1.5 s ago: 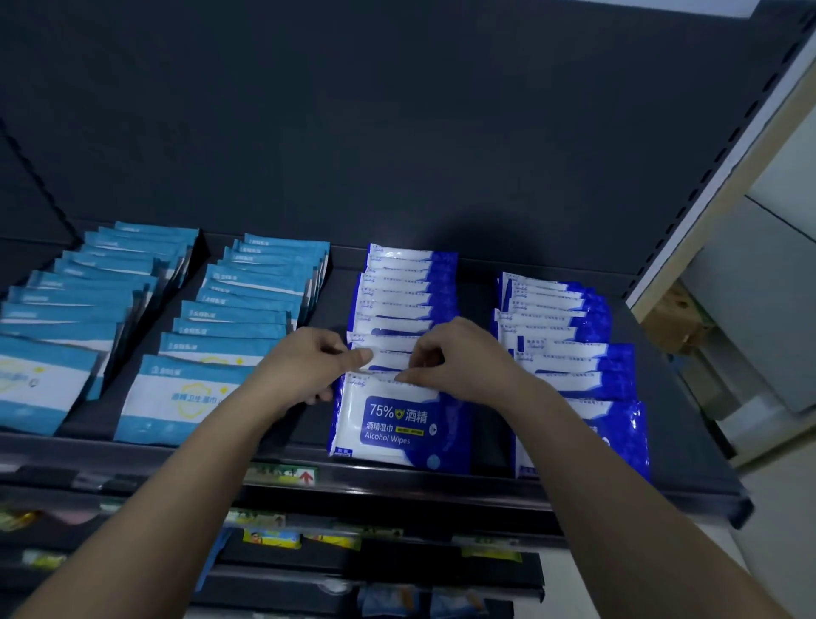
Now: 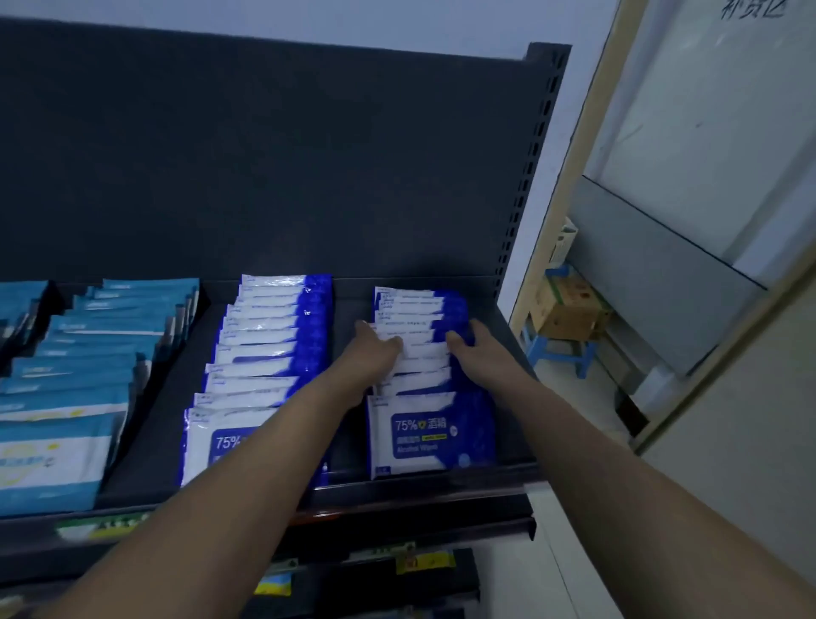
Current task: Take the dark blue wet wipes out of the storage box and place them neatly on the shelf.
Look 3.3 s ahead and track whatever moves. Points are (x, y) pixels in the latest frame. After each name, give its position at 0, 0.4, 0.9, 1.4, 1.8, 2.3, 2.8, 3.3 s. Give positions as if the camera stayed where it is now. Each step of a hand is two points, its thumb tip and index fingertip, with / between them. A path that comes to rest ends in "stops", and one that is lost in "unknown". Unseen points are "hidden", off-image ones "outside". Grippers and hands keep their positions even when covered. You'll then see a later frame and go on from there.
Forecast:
row of dark blue wet wipe packs: (425, 373) (428, 369) (422, 359) (419, 359) (422, 356) (424, 356) (422, 354) (430, 366)
left hand: (401, 338)/(372, 324) (404, 302)/(377, 310) (399, 320)/(398, 309) (388, 301)/(385, 305) (408, 307)/(382, 302) (421, 325)/(398, 314) (415, 424)/(385, 327) (434, 423)/(375, 337)
right hand: (449, 328)/(466, 315) (444, 307)/(451, 305) (435, 311)/(435, 299) (436, 296)/(431, 300) (429, 300)/(440, 280) (413, 328)/(428, 294) (436, 403)/(428, 323) (426, 393)/(447, 331)

